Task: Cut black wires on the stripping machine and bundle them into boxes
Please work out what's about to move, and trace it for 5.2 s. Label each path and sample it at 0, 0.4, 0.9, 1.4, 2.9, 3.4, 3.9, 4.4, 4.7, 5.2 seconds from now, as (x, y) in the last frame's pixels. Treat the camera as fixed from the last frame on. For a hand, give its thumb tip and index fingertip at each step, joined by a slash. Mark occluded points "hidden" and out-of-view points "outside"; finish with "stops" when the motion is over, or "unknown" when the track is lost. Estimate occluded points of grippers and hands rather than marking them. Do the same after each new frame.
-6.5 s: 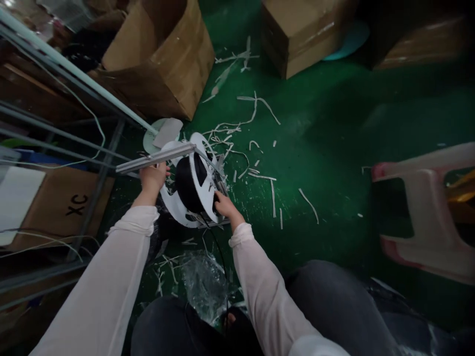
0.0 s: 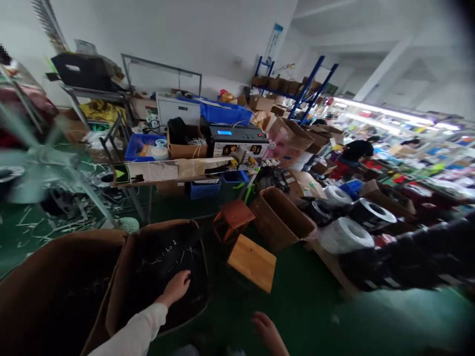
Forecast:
bundle of cut black wires: (215, 170) (215, 170) (215, 170) (215, 168) (266, 198) (261, 209) (228, 193) (231, 203) (235, 200) (241, 209)
loose black wire strand: hidden hidden hidden hidden hidden hidden (254, 174) (235, 183) (246, 184) (252, 191)
left hand: (186, 278)/(190, 272) (215, 221)/(217, 212) (228, 180)/(231, 173) (229, 174)/(232, 166) (277, 193)/(273, 197) (265, 198)/(267, 203) (233, 184)/(235, 190) (237, 197)/(238, 196) (240, 191)/(236, 191) (242, 197)/(243, 203)
right hand: (251, 317)/(250, 312) (245, 232)/(241, 233) (222, 184)/(217, 181) (229, 173)/(226, 171) unknown

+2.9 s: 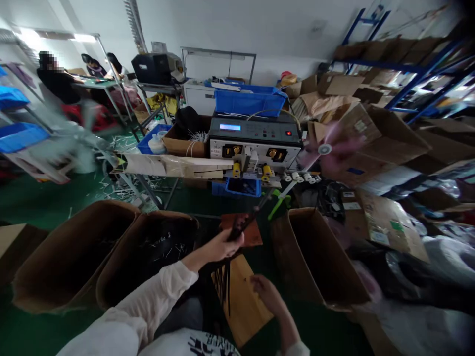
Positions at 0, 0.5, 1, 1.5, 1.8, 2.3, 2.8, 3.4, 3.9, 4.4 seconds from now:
bundle of cut black wires: (231, 242) (214, 256) (195, 212) (206, 223) (216, 219) (228, 231) (234, 240) (235, 248) (211, 246) (218, 255)
loose black wire strand: hidden hidden (226, 199) (208, 201) (229, 205) (245, 215) (247, 221) (255, 235) (261, 230) (267, 225)
left hand: (246, 242)/(241, 245) (223, 243)/(227, 251) (203, 203)/(205, 211) (216, 219)/(218, 217) (223, 212)/(220, 209) (230, 218)/(231, 226) (241, 236)/(241, 240) (237, 234)/(239, 235) (201, 233)/(207, 238) (222, 246)/(224, 245)

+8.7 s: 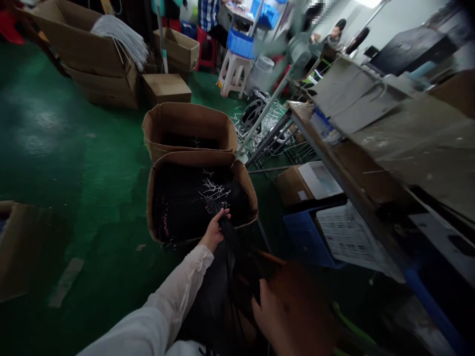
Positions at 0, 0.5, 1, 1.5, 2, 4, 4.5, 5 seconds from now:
bundle of cut black wires: (236, 255) (252, 280) (361, 323) hidden hidden (373, 305) outside outside
left hand: (223, 209)/(229, 212) (254, 226)/(254, 228) outside unknown

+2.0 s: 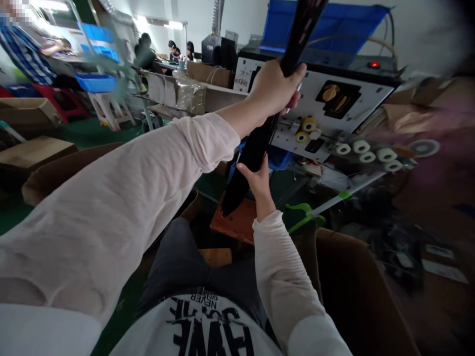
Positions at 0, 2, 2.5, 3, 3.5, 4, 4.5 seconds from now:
bundle of cut black wires: (267, 121) (189, 164) (204, 248) (219, 244) (220, 198) (259, 126) (284, 132)
left hand: (305, 66)/(301, 80) (180, 128)/(181, 132) (186, 212)/(183, 212) (248, 233)/(248, 229) (243, 170)/(239, 174) (280, 90)/(279, 97) (310, 94)/(307, 101)
right hand: (239, 165)/(253, 147) (249, 216)/(247, 211) (259, 236)/(257, 241) (251, 224)/(250, 223) (212, 201)/(218, 191) (214, 201)/(216, 199) (242, 202)/(241, 203)

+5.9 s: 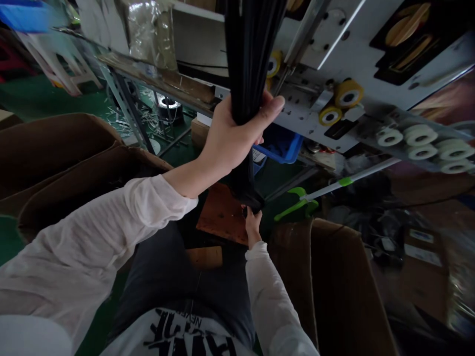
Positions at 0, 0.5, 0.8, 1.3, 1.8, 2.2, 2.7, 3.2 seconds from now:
bundle of cut black wires: (247, 94) (137, 167) (130, 282) (184, 274) (185, 245) stops
left hand: (284, 102)/(272, 110) (103, 119)/(98, 126) unknown

